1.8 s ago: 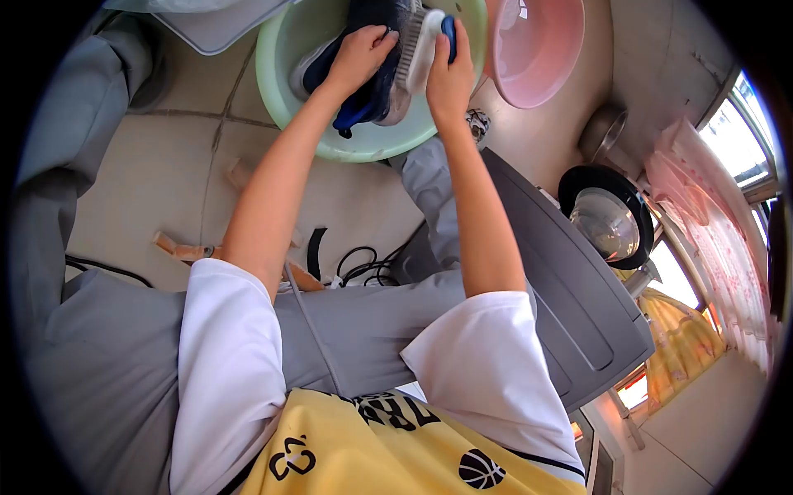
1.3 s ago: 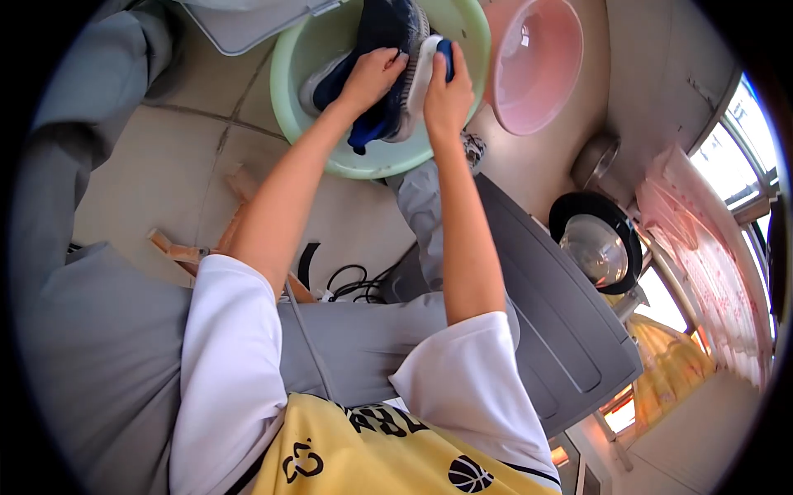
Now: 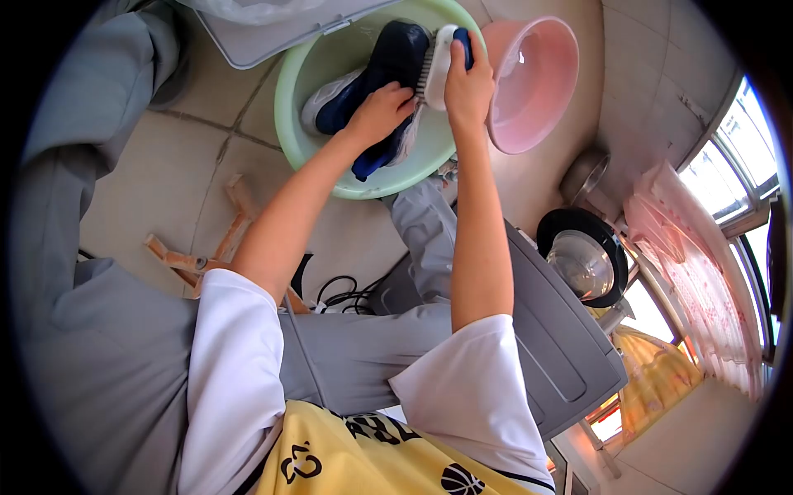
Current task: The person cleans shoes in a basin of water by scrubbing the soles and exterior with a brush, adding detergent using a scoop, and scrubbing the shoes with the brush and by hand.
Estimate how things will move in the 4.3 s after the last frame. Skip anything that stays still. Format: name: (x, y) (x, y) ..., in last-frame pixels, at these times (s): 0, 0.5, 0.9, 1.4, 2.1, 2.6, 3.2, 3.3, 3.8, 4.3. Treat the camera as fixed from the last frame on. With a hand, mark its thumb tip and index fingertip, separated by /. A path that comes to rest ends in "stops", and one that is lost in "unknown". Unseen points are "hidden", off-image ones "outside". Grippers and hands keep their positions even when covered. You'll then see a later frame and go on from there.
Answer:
white scrub brush with blue handle: (442, 66) (453, 88) (464, 88) (475, 137) (395, 140) (471, 103) (444, 105) (453, 91) (450, 99) (480, 100)
navy sneaker with grey sole: (392, 97) (400, 109) (403, 110) (444, 121) (414, 114) (399, 112) (411, 115) (415, 111) (406, 111) (406, 111)
left hand: (414, 103)/(407, 100) (423, 117)/(416, 114) (419, 64)/(402, 45) (480, 81)/(464, 66) (399, 144)/(403, 91) (393, 137)/(394, 81) (388, 142)/(391, 99) (385, 138)/(389, 94) (366, 145)/(382, 98) (362, 149)/(373, 99)
right hand: (459, 43)/(473, 34) (476, 69)/(485, 59) (487, 72)/(487, 67) (507, 138)/(502, 125) (425, 134)/(416, 126) (488, 102)/(499, 97) (454, 100)/(470, 88) (468, 85)/(481, 77) (472, 93)/(484, 86) (497, 93)/(510, 85)

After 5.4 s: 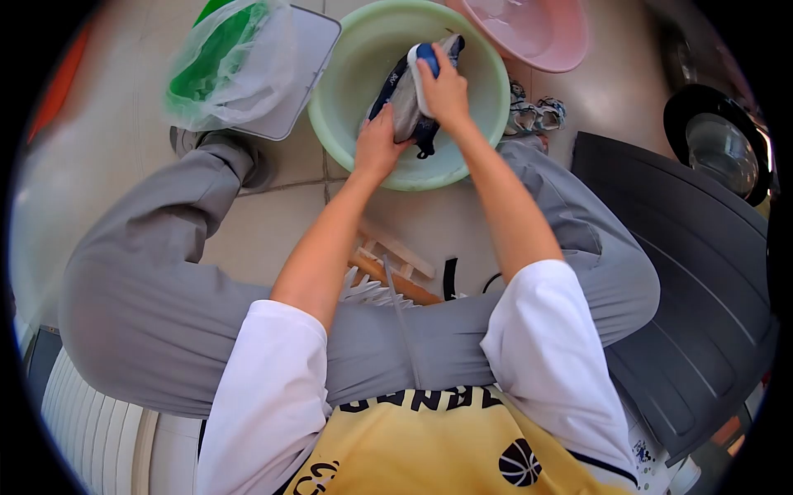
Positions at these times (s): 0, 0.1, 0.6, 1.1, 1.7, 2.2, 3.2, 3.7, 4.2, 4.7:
white scrub brush with blue handle: (424, 75) (421, 97) (440, 48) (428, 119) (450, 56) (438, 95) (435, 126) (439, 68) (440, 84) (431, 99)
navy sneaker with grey sole: (421, 97) (424, 92) (423, 91) (433, 92) (427, 95) (431, 93) (437, 90) (434, 96) stops
left hand: (413, 140)/(388, 103) (410, 143)/(388, 106) (411, 141)/(394, 101) (425, 164)/(407, 105) (428, 158)/(404, 104) (431, 161)/(406, 106) (424, 159)/(410, 105) (428, 159)/(413, 103) (424, 161)/(407, 107) (424, 160)/(402, 107)
right hand: (422, 61)/(437, 45) (421, 80)/(436, 69) (433, 27)/(448, 12) (423, 108)/(435, 88) (438, 38)/(448, 28) (434, 79)/(445, 65) (434, 114)/(448, 96) (434, 55)/(447, 54) (428, 70)/(437, 58) (424, 86)/(435, 74)

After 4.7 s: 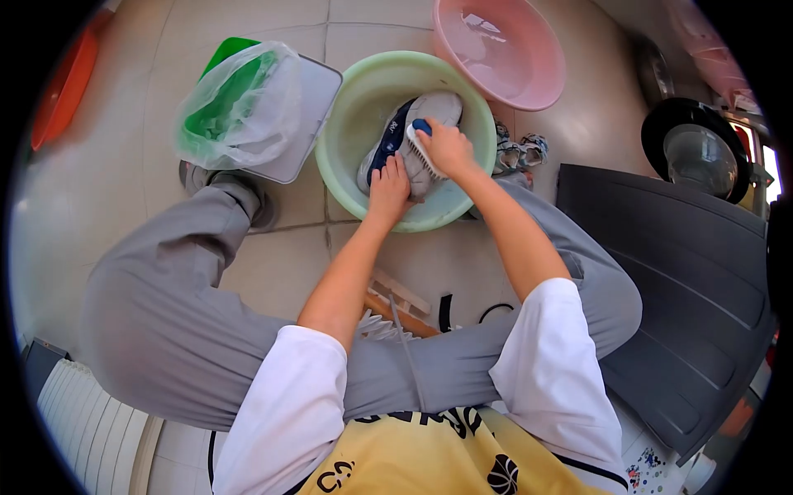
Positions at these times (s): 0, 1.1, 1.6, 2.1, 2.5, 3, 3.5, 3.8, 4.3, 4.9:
white scrub brush with blue handle: (424, 146) (453, 136) (459, 91) (433, 168) (441, 120) (449, 147) (438, 176) (439, 150) (442, 149) (479, 165)
navy sneaker with grey sole: (424, 141) (419, 131) (424, 132) (409, 143) (420, 145) (417, 146) (416, 145) (415, 147) (407, 145) (406, 145)
left hand: (418, 202)/(397, 154) (392, 158)/(376, 142) (405, 155)/(393, 125) (374, 159)/(380, 146) (385, 161)/(386, 146) (383, 159)/(383, 146) (383, 158)/(383, 146) (379, 158)/(379, 145) (373, 158)/(375, 147) (372, 153)/(374, 147)
right hand: (418, 134)/(426, 122) (480, 126)/(469, 122) (469, 80)/(478, 72) (439, 147)/(433, 144) (440, 116)/(451, 103) (452, 132)/(459, 122) (453, 155)/(445, 155) (455, 135)/(457, 134) (457, 133)/(459, 130) (503, 149)/(486, 164)

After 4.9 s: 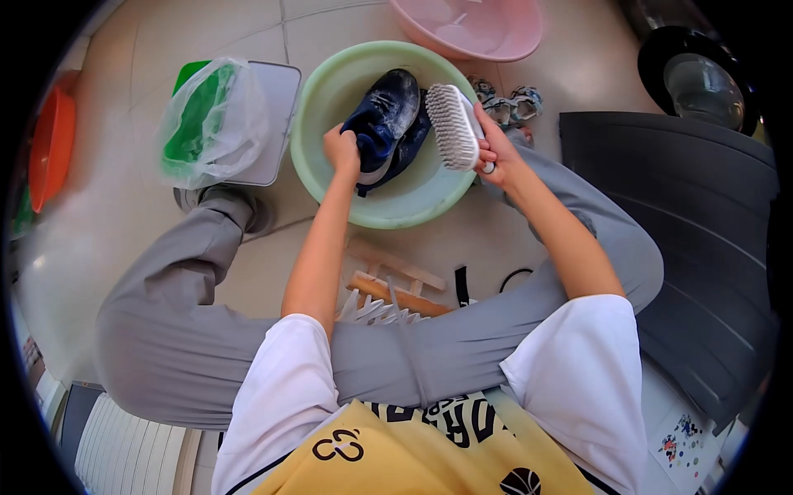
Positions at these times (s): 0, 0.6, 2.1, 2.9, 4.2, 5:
white scrub brush with blue handle: (454, 126) (432, 96) (416, 156) (437, 129) (470, 130) (448, 152)
navy sneaker with grey sole: (380, 121) (372, 115) (377, 120) (380, 125) (417, 142) (405, 127)
left hand: (348, 137)/(351, 130) (337, 133)/(341, 124) (345, 130)/(349, 121) (431, 138)/(429, 107) (418, 129)/(421, 127) (429, 135)/(422, 127)
right hand: (477, 103)/(461, 124) (439, 80)/(451, 91) (420, 148)/(439, 136) (440, 132)/(431, 129) (475, 134)/(466, 131) (462, 142)/(453, 145)

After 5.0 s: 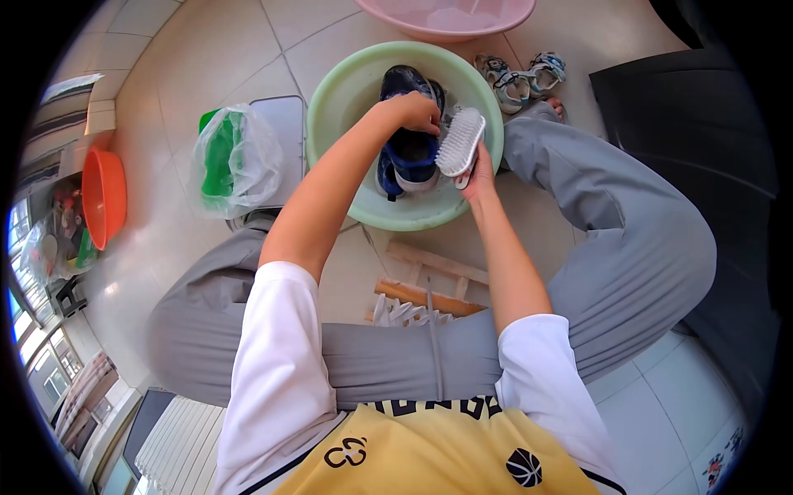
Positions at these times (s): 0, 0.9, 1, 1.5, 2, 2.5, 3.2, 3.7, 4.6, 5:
white scrub brush with blue handle: (460, 144) (443, 151) (438, 146) (446, 151) (445, 149) (442, 150) (433, 152) (436, 151) (443, 151) (474, 141)
left hand: (439, 130)/(432, 122) (429, 122)/(423, 126) (429, 122)/(424, 125) (333, 99)/(322, 109) (395, 139)/(393, 123) (390, 81)/(381, 83) (394, 88)/(388, 77) (404, 102)/(401, 95) (405, 112)/(415, 91) (407, 113)/(420, 106)
right hand: (474, 130)/(463, 135) (437, 140)/(428, 137) (432, 135)/(424, 131) (445, 143)/(442, 145) (451, 139)/(438, 140) (446, 139)/(437, 142) (431, 139)/(433, 142) (433, 141)/(432, 143) (442, 140)/(435, 141) (474, 128)/(451, 129)

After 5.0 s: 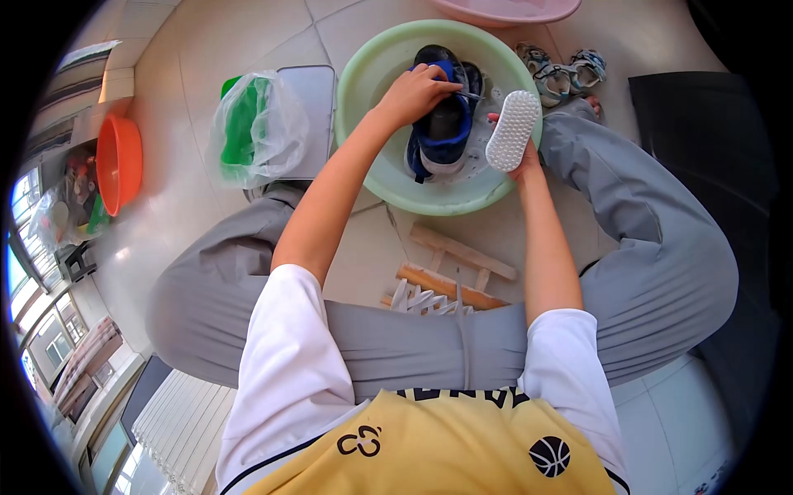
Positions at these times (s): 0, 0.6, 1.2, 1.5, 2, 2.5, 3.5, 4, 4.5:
white scrub brush with blue handle: (512, 130) (526, 113) (428, 109) (362, 139) (366, 139) (383, 132) (406, 91) (438, 61) (513, 66)
small clear plastic detergent scoop: hidden hidden hidden hidden hidden hidden hidden (230, 141) (303, 82)
left hand: (446, 94)/(460, 87) (390, 40)/(391, 27) (243, 145)/(249, 142) (244, 142)/(246, 140) (251, 159)/(252, 155) (251, 142)/(249, 138) (236, 134)/(240, 137) (213, 149)/(220, 154) (276, 95)/(288, 99)
right hand: (513, 116)/(489, 115) (530, 101)/(508, 95) (426, 90)/(407, 90) (341, 123)/(330, 128) (352, 124)/(342, 133) (377, 123)/(363, 134) (404, 80)/(385, 87) (436, 48)/(414, 53) (514, 57)/(502, 61)

